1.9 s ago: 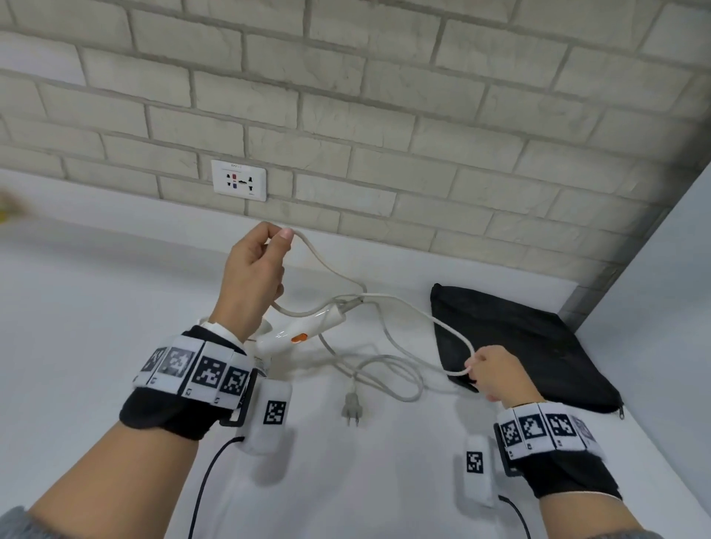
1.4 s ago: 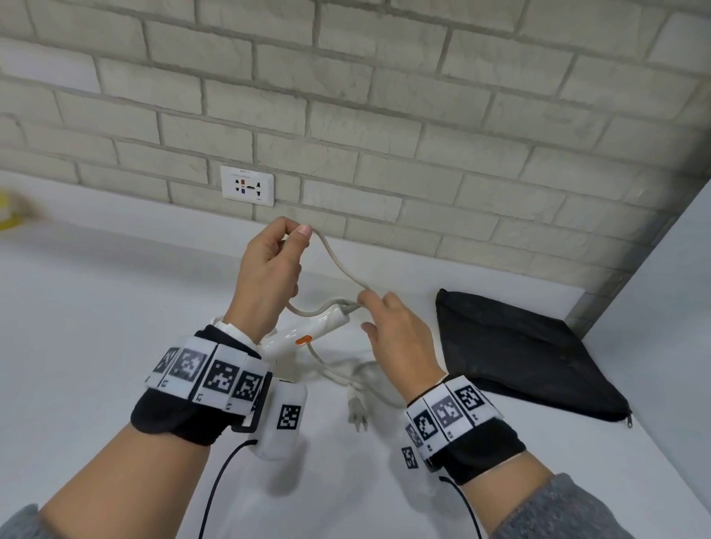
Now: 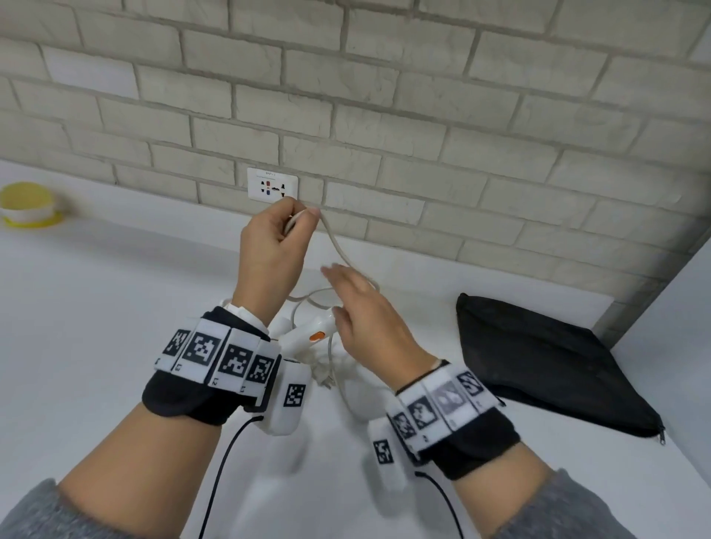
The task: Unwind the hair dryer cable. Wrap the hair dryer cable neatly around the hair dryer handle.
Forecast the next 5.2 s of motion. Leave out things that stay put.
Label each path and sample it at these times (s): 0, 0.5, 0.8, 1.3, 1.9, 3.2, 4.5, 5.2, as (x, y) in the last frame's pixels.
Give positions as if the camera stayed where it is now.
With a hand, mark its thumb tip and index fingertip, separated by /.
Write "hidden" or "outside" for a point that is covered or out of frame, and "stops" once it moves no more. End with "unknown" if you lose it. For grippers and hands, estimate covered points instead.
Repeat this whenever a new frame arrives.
white hair dryer with cord: (308, 333) (303, 339) (309, 339) (310, 354) (336, 356) (360, 348) (339, 322) (350, 347)
left hand: (315, 206)/(299, 232) (298, 209)/(283, 235) (300, 197)/(286, 210) (337, 223)/(310, 218) (409, 280)/(395, 246) (370, 231)/(389, 245) (374, 234)/(387, 265) (395, 243)/(422, 231)
right hand: (337, 305)/(320, 267) (445, 253)/(431, 262) (561, 260)/(564, 256) (460, 295)/(441, 258) (416, 222)/(409, 238) (394, 349)/(396, 363) (421, 249)/(414, 271) (369, 259)/(370, 272)

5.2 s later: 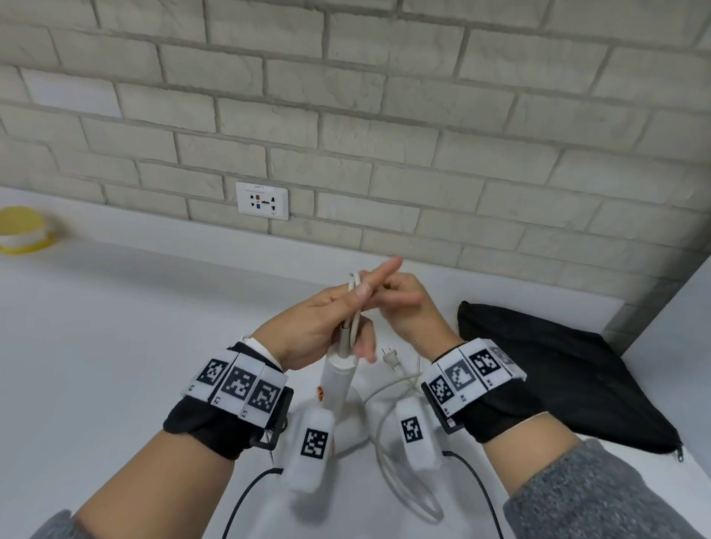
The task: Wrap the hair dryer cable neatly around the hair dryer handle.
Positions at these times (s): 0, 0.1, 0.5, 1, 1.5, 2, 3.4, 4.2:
white hair dryer with cord: (334, 387) (334, 385) (324, 378) (342, 396) (330, 382) (338, 377) (347, 385) (323, 374)
left hand: (374, 279)/(408, 259) (375, 275)/(395, 247) (346, 268)/(356, 231) (372, 288)/(400, 315) (349, 275)/(369, 276) (378, 269)/(407, 260) (393, 284)/(429, 324) (344, 298)/(374, 246)
right hand: (356, 284)/(356, 299) (357, 312)/(341, 317) (364, 353)/(378, 367) (360, 243)/(361, 255) (344, 354)/(341, 373) (403, 251)/(397, 254) (377, 220)/(378, 216) (369, 354)/(380, 363)

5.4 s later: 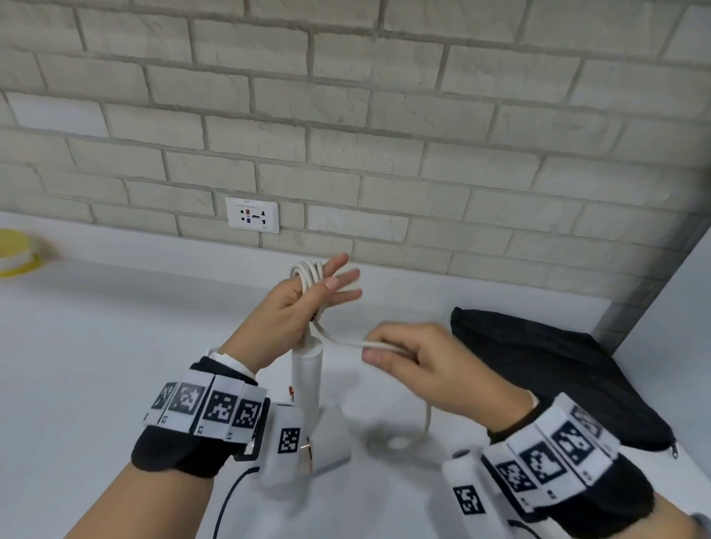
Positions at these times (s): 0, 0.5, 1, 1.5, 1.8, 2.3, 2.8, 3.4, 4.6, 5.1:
white hair dryer with cord: (308, 391) (320, 410) (318, 404) (320, 403) (321, 397) (325, 394) (328, 394) (320, 390) (326, 395) (333, 398)
left hand: (337, 280)/(361, 267) (365, 308)/(355, 346) (353, 288)/(351, 315) (347, 281)/(340, 309) (344, 276)/(343, 310) (349, 279)/(373, 297) (352, 278)/(346, 307) (346, 289)/(333, 308) (333, 273)/(340, 298) (339, 276)/(376, 286)
right hand: (362, 355)/(365, 366) (345, 285)/(330, 303) (355, 295)/(352, 311) (412, 350)/(399, 354) (394, 287)/(392, 287) (366, 297)/(349, 289) (383, 364)/(367, 318) (459, 344)/(452, 355) (376, 313)/(374, 305) (373, 300)/(343, 283)

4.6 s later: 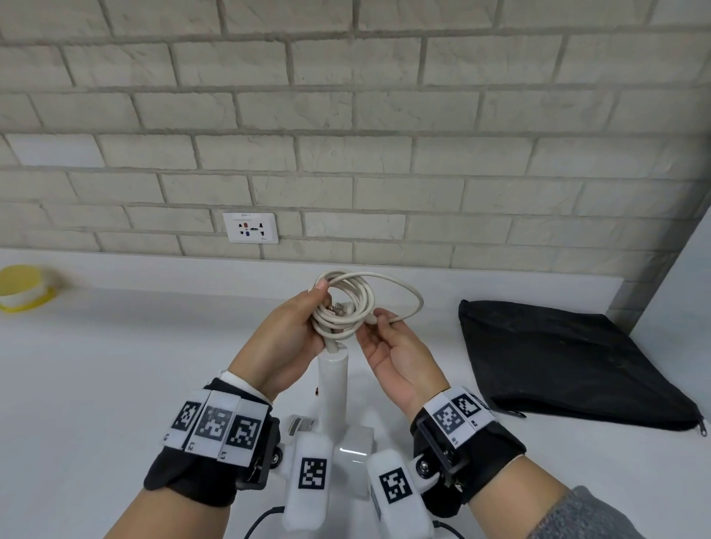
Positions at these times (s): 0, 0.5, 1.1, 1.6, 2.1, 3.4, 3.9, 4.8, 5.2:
white hair dryer with cord: (332, 402) (339, 405) (342, 396) (344, 390) (349, 387) (352, 399) (358, 404) (352, 409) (352, 409)
left hand: (327, 281)/(335, 305) (334, 282)/(372, 289) (342, 277)/(363, 286) (349, 274)/(366, 280) (363, 276)/(376, 282) (372, 299)/(381, 261) (401, 333)/(405, 291) (366, 297)/(376, 290) (371, 316)/(381, 291)
right hand: (377, 315)/(374, 308) (371, 303)/(339, 288) (374, 339)/(364, 343) (390, 370)/(371, 357) (369, 362)/(399, 380) (381, 384)/(372, 369) (377, 271)/(380, 282) (387, 264)/(378, 275) (392, 271)/(384, 281)

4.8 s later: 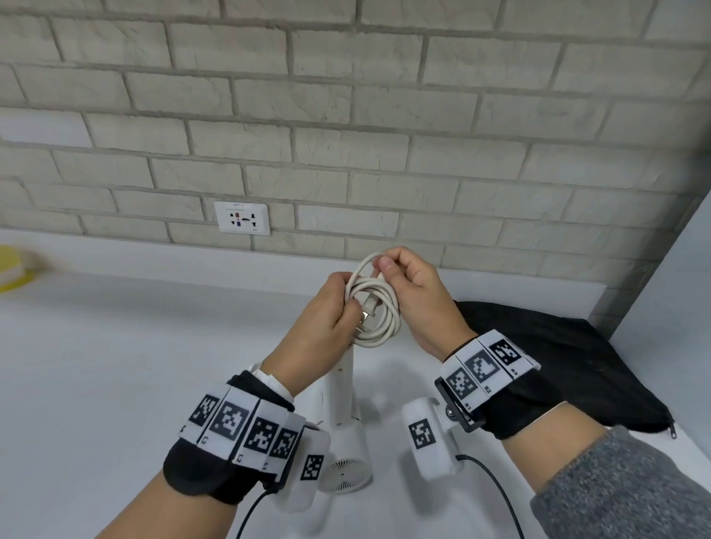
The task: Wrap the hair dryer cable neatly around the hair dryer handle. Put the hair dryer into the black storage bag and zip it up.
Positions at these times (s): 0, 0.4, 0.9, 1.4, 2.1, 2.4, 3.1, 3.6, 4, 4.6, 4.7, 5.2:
white hair dryer with cord: (339, 402) (338, 401) (345, 404) (351, 403) (347, 382) (346, 378) (353, 403) (350, 404) (345, 396) (359, 377) (360, 379) (384, 401)
left hand: (358, 291)/(368, 284) (362, 310)/(373, 285) (371, 322)/(386, 282) (383, 310)/(376, 260) (362, 267)/(375, 281) (357, 279)/(369, 279) (375, 256)/(378, 290) (381, 305)/(391, 318) (379, 287)/(387, 312) (379, 403)/(371, 344) (373, 422)/(373, 350) (382, 442)/(380, 383)
right hand: (379, 260)/(370, 269) (385, 266)/(376, 276) (377, 290)/(371, 298) (389, 285)/(366, 298) (405, 318)/(395, 294) (425, 316)/(411, 305) (380, 323)/(386, 321) (398, 314)/(395, 321) (394, 320)/(378, 307) (434, 322)/(425, 307) (441, 328)/(433, 309) (468, 399)/(460, 389)

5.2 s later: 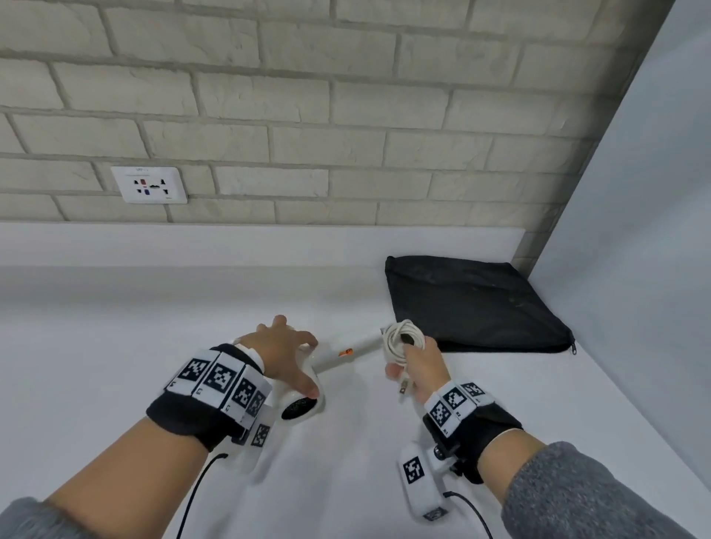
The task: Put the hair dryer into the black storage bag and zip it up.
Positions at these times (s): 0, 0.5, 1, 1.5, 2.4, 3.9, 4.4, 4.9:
white hair dryer with cord: (327, 360) (342, 364) (341, 365) (340, 366) (313, 377) hidden hidden hidden
black zippered storage bag: (472, 306) (472, 306) (467, 296) (421, 292) (321, 303) (358, 299) (362, 295) (333, 310)
left hand: (319, 399)/(317, 343) (336, 374)/(338, 334) (438, 354)/(446, 354) (365, 277)/(366, 276) (240, 308)/(250, 304) (336, 382)/(372, 325) (329, 372)/(370, 321) (247, 357)/(267, 366)
right hand: (403, 346)/(397, 339) (433, 360)/(431, 370) (499, 349)/(478, 341) (433, 313)/(416, 297) (372, 388)/(362, 371) unknown

